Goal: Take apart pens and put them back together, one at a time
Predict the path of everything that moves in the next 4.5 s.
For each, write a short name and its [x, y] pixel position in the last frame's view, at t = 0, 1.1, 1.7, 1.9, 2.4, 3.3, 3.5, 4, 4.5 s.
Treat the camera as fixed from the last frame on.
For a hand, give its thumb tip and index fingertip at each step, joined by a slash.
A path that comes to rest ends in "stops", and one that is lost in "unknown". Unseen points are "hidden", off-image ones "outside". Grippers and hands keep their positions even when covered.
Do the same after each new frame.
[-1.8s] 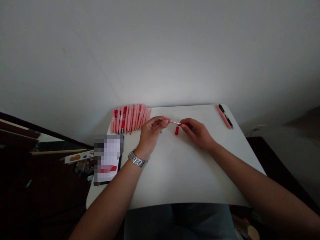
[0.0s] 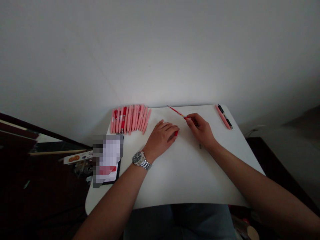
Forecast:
red click pen with clear barrel: [182, 115] [178, 119] [177, 122] [177, 122] [177, 124] [177, 122] [178, 120] [184, 114] [187, 112]
red rubber pen grip: [177, 133] [156, 117] [155, 115] [158, 117] [162, 119] [167, 119] [169, 115] [176, 108] [179, 104]
left hand: [176, 136]/[182, 130] [154, 115]/[155, 113] [156, 116]/[153, 113] [158, 117]/[155, 114] [163, 121]/[161, 117] [165, 122]/[164, 116] [163, 121]/[158, 116] [191, 141]/[191, 135] [200, 149]/[200, 143]
right hand: [187, 119]/[186, 120] [184, 123]/[183, 124] [182, 125]/[182, 125] [182, 125]/[181, 125] [182, 127]/[180, 126] [182, 125]/[181, 125] [184, 123]/[183, 123] [188, 117]/[186, 118] [190, 115]/[188, 117]

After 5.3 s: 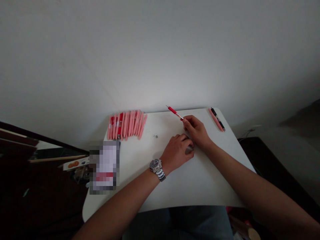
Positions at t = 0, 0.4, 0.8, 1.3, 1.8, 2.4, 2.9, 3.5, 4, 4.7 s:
red click pen with clear barrel: [180, 117] [178, 117] [176, 121] [172, 126] [171, 126] [170, 127] [170, 127] [173, 124] stops
red rubber pen grip: [172, 110] [171, 111] [168, 115] [163, 123] [162, 124] [162, 125] [162, 125] [165, 121] stops
small metal spring: [193, 149] [175, 138] [151, 121] [152, 121] [154, 122] hidden hidden hidden hidden hidden
silver pen tip cone: [156, 136] [156, 136] [156, 136] [156, 136] [156, 136] [156, 136] [156, 136] [156, 136] [156, 136] [148, 136]
left hand: [193, 151]/[193, 148] [177, 138]/[172, 135] [152, 121]/[147, 119] [150, 122]/[147, 121] [152, 123]/[150, 122] [155, 125]/[152, 123] [157, 126]/[155, 124] [148, 126]/[149, 124] [154, 135]/[151, 133] [151, 134]/[151, 134]
right hand: [183, 120]/[182, 122] [182, 121]/[181, 122] [180, 124]/[180, 125] [176, 129]/[176, 129] [176, 129]/[176, 129] [176, 130]/[175, 130] [176, 130]/[176, 129] [178, 127]/[177, 127] stops

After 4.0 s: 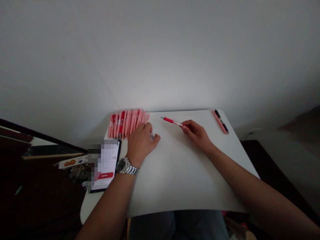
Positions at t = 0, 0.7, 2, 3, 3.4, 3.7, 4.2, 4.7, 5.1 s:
silver pen tip cone: [154, 137] [153, 135] [155, 123] [159, 124] [159, 124] [159, 124] hidden hidden hidden
left hand: [157, 135]/[154, 133] [154, 134]/[154, 134] [154, 122]/[153, 121] [159, 125]/[159, 122] [161, 126]/[159, 123] [161, 126]/[160, 123] [162, 127]/[161, 123] [162, 127]/[162, 123] [160, 125]/[159, 122]
right hand: [183, 128]/[181, 128] [182, 127]/[181, 128] [181, 130]/[179, 130] [180, 130]/[179, 130] [180, 131]/[178, 129] [179, 133]/[179, 130] [180, 130]/[176, 133] [179, 132]/[178, 134] [178, 134]/[178, 131]

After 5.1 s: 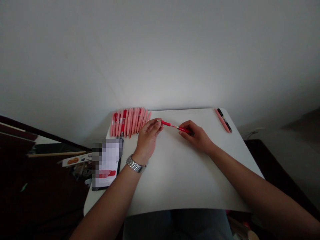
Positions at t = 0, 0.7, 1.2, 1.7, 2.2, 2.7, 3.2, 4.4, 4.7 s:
red click pen with clear barrel: [175, 127] [174, 125] [173, 124] [173, 125] [174, 125] [174, 125] [173, 125] [190, 132] [192, 134]
silver pen tip cone: hidden hidden hidden hidden hidden hidden hidden [188, 149] [195, 150]
right hand: [180, 132]/[180, 129] [182, 129]/[180, 130] [183, 129]/[182, 129] [181, 130]/[181, 128] [184, 128]/[182, 132] [182, 130]/[182, 128] [183, 129]/[182, 129] [192, 118]/[190, 114] [191, 119]/[189, 114]

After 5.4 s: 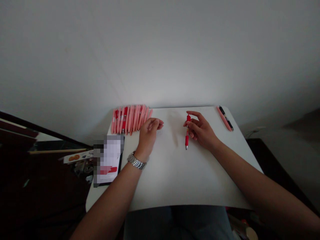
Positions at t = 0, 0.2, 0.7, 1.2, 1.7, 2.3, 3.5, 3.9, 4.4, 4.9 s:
red click pen with clear barrel: [187, 131] [188, 131] [189, 132] [188, 133] [189, 133] [189, 132] [203, 112] [206, 111] [216, 110] [216, 112]
right hand: [187, 122]/[187, 113] [188, 121]/[187, 113] [189, 120]/[188, 117] [189, 121]/[190, 115] [190, 119]/[190, 117] [190, 119]/[190, 115] [203, 112]/[199, 105] [207, 114]/[204, 107] [215, 113]/[215, 108] [215, 114]/[220, 105]

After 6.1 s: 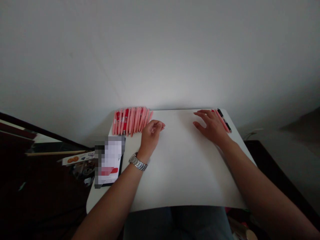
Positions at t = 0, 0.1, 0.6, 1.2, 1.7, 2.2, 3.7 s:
pink pen: [150, 117] [150, 117] [150, 117] [150, 117] [152, 118] [157, 121] [174, 129]
left hand: [163, 123]/[164, 127] [163, 123]/[164, 127] [163, 123]/[165, 127] [155, 123]/[154, 119] [152, 125]/[150, 122] [153, 126]/[152, 125] [171, 129]/[170, 123]
right hand: [195, 122]/[194, 114] [191, 127]/[188, 117] [182, 136]/[178, 126] [183, 136]/[179, 126] [183, 136]/[179, 126] [183, 136]/[178, 126] [181, 132]/[178, 132]

